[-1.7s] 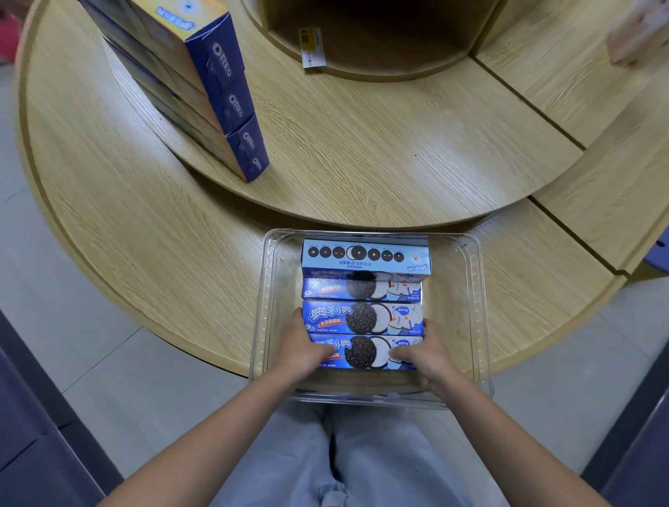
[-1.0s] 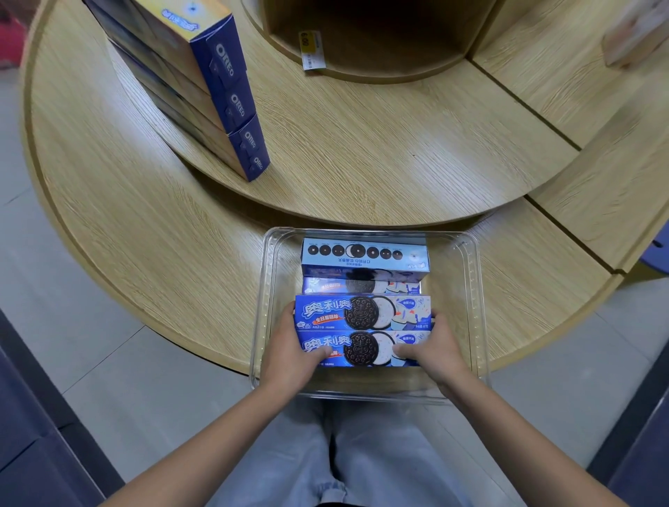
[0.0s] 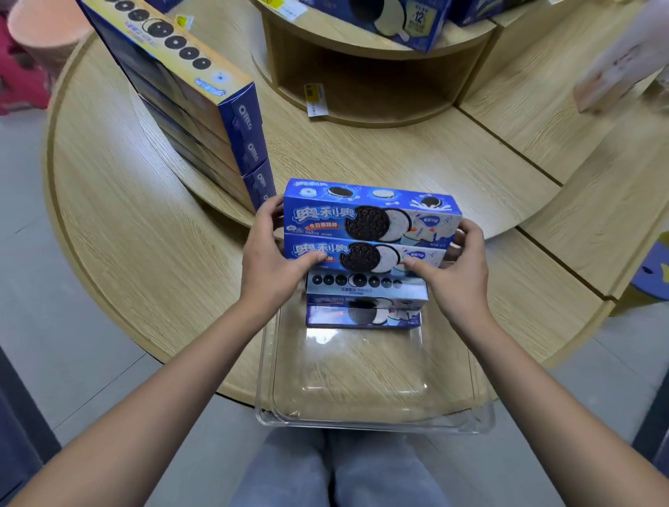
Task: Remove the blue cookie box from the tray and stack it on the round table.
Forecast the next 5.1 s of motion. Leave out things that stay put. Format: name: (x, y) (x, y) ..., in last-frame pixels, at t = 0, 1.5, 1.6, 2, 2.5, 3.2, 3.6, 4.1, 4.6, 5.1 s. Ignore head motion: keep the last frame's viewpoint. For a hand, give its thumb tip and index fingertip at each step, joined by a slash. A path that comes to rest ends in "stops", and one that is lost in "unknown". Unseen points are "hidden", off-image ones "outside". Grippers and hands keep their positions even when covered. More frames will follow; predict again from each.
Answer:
pair of blue Oreo boxes: (370, 225) (342, 200) (342, 200) (339, 201) (341, 201) (350, 211) stops
blue Oreo box with light blue side: (366, 287) (366, 287) (366, 287) (366, 287) (366, 287) (366, 287) (366, 287) (367, 289) (370, 285) (376, 166)
left hand: (327, 254)/(287, 198) (300, 227)/(270, 185) (298, 227)/(269, 187) (296, 225)/(269, 184) (297, 225)/(270, 186) (284, 263)/(275, 234) (334, 334)/(317, 301) (331, 314)/(314, 290) (312, 293)/(288, 276) (289, 185)/(270, 163)
right hand: (404, 257)/(445, 218) (389, 233)/(421, 203) (388, 233)/(421, 204) (392, 230)/(420, 202) (394, 227)/(417, 199) (419, 263)/(437, 240) (407, 319)/(431, 301) (402, 303)/(418, 293) (420, 313)/(449, 275) (435, 191)/(458, 141)

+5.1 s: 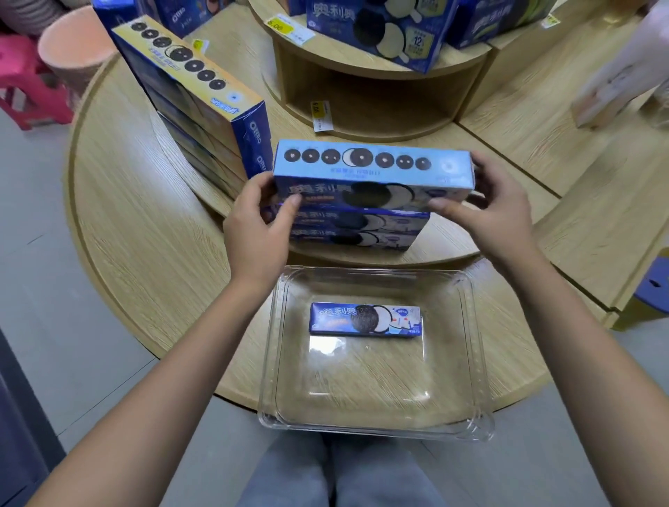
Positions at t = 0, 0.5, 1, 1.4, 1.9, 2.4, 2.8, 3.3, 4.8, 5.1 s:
blue Oreo box with light blue side: (372, 176) (357, 179) stops
blue Oreo box with light blue side: (365, 320) (365, 320) (365, 320) (366, 319) (367, 327) (376, 303) (388, 217) (369, 137) (362, 150) (361, 151)
left hand: (294, 195)/(277, 174) (288, 196)/(276, 178) (274, 229)/(260, 207) (332, 341)/(324, 312) (329, 332)/(316, 314) (325, 310)/(298, 286) (309, 230)/(269, 198) (296, 147)/(256, 115) (291, 167)/(258, 133) (277, 186)/(248, 155)
right hand: (431, 200)/(453, 154) (411, 204)/(429, 161) (418, 226)/(451, 187) (411, 325)/(424, 300) (406, 335)/(418, 312) (431, 315)/(452, 287) (471, 234)/(510, 197) (444, 161)/(475, 123) (435, 176)/(462, 144) (442, 193)/(473, 159)

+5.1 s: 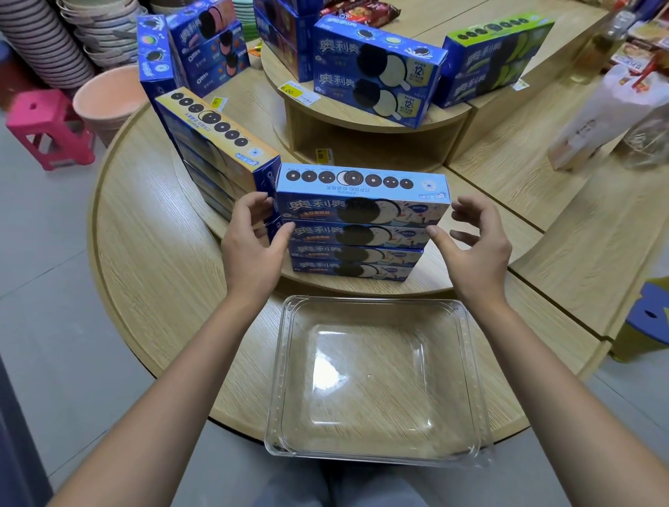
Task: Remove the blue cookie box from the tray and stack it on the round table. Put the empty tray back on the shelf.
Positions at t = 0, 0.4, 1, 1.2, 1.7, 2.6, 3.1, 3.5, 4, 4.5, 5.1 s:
clear plastic tray: (376, 378) (376, 378) (375, 377) (374, 379) (401, 385) outside outside outside outside outside outside
left hand: (289, 225)/(265, 199) (289, 315)/(274, 290) (292, 366)/(275, 344) (292, 367)/(276, 345) (313, 351)/(304, 325) outside/(611, 490) outside outside outside outside outside
right hand: (432, 230)/(457, 202) (449, 317)/(465, 296) (455, 365)/(469, 370) (459, 372)/(474, 376) (499, 397)/(514, 404) outside outside outside outside outside outside

